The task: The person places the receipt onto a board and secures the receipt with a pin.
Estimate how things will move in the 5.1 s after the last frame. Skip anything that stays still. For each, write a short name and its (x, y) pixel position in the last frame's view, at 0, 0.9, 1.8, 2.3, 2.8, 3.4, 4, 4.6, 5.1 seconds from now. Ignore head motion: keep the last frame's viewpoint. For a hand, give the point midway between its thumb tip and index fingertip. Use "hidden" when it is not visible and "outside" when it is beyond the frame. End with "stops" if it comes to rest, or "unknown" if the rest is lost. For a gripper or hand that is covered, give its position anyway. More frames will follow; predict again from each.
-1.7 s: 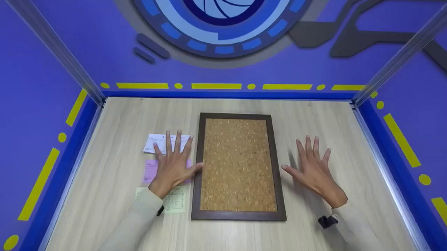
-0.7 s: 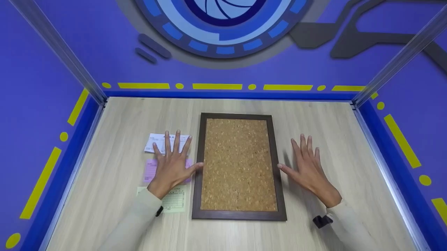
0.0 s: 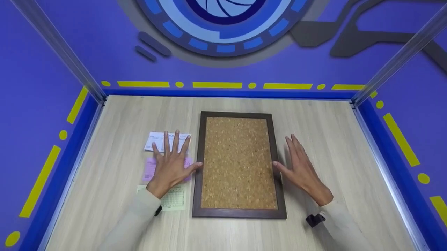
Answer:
right hand: (282, 153) (275, 154) (275, 157) (272, 157) (275, 159) stops

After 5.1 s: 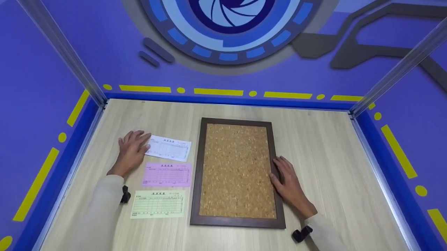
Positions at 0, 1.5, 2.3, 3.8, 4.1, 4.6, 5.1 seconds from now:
white paper receipt: (168, 148) (165, 142) (171, 134) (189, 131) (194, 132) (199, 133) (207, 134)
left hand: (152, 143) (148, 140) (152, 136) (170, 132) (175, 133) (181, 133) (189, 134)

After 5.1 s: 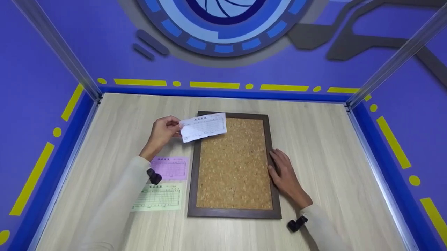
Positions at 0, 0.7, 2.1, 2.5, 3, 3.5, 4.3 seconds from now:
white paper receipt: (203, 127) (213, 131) (225, 131) (227, 132) (230, 132) (233, 133) (234, 133)
left hand: (185, 128) (196, 128) (207, 127) (209, 128) (212, 127) (214, 128) (216, 129)
right hand: (271, 161) (271, 161) (271, 160) (270, 148) (259, 141) (257, 144) (257, 145)

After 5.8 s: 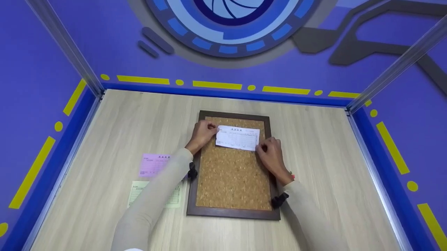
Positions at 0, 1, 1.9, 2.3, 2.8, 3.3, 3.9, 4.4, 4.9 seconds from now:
right hand: (260, 150) (259, 149) (259, 150) (259, 149) (262, 145) (269, 147) (280, 157) (290, 162) (297, 166)

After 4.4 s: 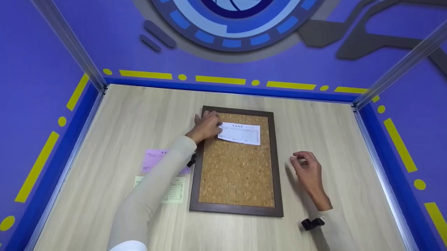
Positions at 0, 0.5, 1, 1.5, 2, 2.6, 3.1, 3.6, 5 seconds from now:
right hand: (294, 159) (301, 162) (304, 165) (306, 167) (302, 169) (298, 170) stops

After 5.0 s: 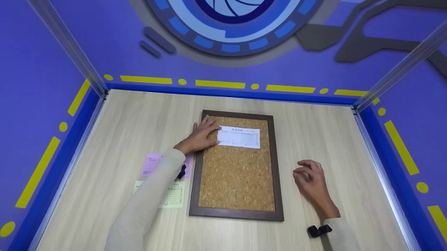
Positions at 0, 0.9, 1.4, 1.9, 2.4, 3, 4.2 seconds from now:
small green push pin: (293, 172) (293, 164) (288, 154) (281, 146) (272, 142) (264, 134) (245, 129)
right hand: (297, 176) (297, 167) (292, 158) (284, 150) (275, 144) (267, 138) (248, 132)

